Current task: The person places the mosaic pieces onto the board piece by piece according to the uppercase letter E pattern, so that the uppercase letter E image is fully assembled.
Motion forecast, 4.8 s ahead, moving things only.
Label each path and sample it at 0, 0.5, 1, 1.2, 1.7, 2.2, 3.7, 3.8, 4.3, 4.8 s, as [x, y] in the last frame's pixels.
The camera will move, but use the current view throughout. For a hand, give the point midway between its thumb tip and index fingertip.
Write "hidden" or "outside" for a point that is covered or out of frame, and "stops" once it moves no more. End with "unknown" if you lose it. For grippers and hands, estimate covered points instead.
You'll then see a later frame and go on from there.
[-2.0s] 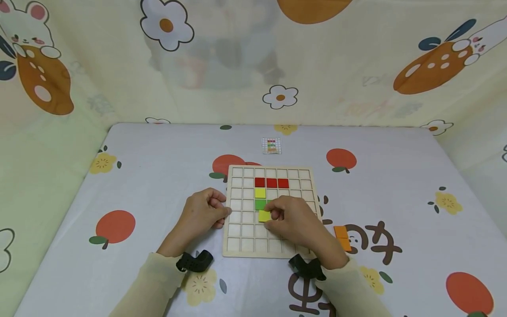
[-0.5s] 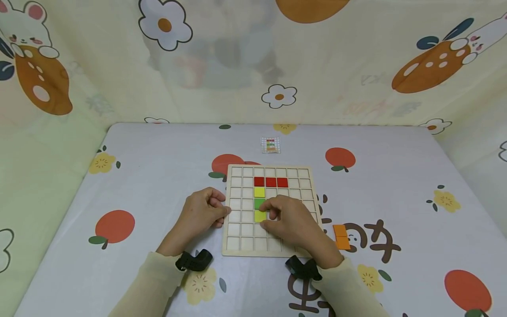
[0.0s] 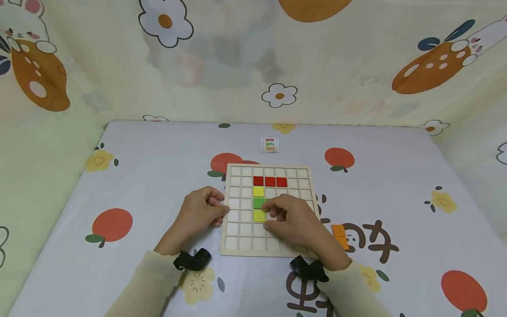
orange square tile: [338, 231] [338, 231] [338, 231] [339, 231] [339, 234] [331, 223] [332, 223] [332, 223] [333, 224] [325, 220]
right hand: [272, 215] [321, 216] [341, 226] [342, 229] [341, 230] [335, 218] [337, 222] [337, 222] [338, 225] [329, 222]

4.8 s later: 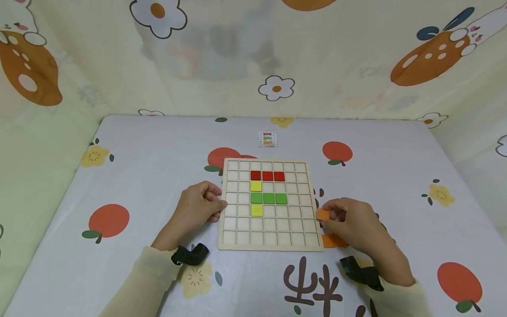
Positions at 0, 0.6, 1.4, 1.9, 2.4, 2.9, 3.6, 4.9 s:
orange square tile: [323, 214] [284, 217] [262, 221] [259, 222] stops
right hand: [328, 216] [290, 218] [270, 222] [267, 223] [267, 223] [266, 223] [266, 224] [334, 239]

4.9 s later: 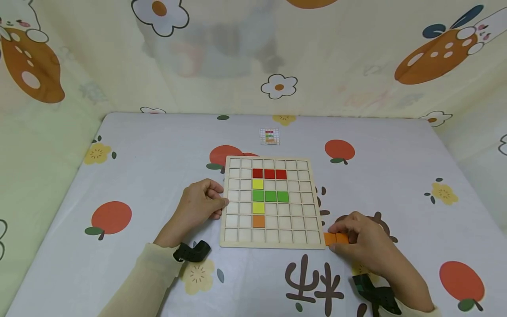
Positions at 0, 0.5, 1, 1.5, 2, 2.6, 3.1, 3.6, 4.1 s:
orange square tile: [330, 239] [331, 238] [328, 234] [325, 231] [324, 229] [297, 224] [276, 221] stops
right hand: [335, 238] [338, 237] [334, 230] [330, 229] [328, 230] [303, 224] [284, 222] stops

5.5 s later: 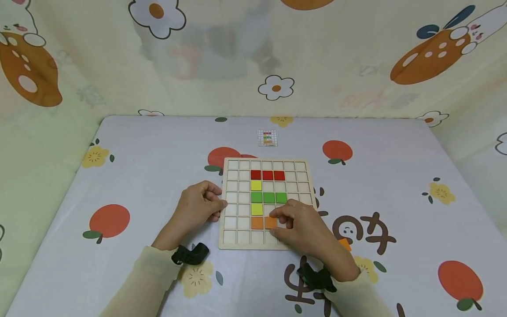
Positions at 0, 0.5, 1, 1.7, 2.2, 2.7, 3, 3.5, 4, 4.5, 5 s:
orange square tile: [345, 244] [345, 244] [345, 244] [345, 244] [345, 244] [345, 244] [344, 247] [342, 246] [338, 241] [330, 238] [330, 237]
right hand: [279, 223] [278, 223] [278, 223] [280, 220] [317, 219] [344, 239] [347, 246] [346, 245] [338, 239] [332, 235] [333, 236]

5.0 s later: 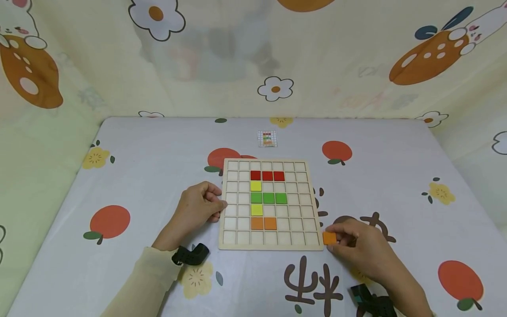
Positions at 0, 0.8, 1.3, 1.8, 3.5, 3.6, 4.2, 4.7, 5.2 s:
orange square tile: [330, 238] [323, 231] [296, 224] [286, 224] [284, 225] [284, 225] [283, 225] [283, 224] hidden
right hand: [332, 236] [326, 232] [302, 224] [293, 224] stops

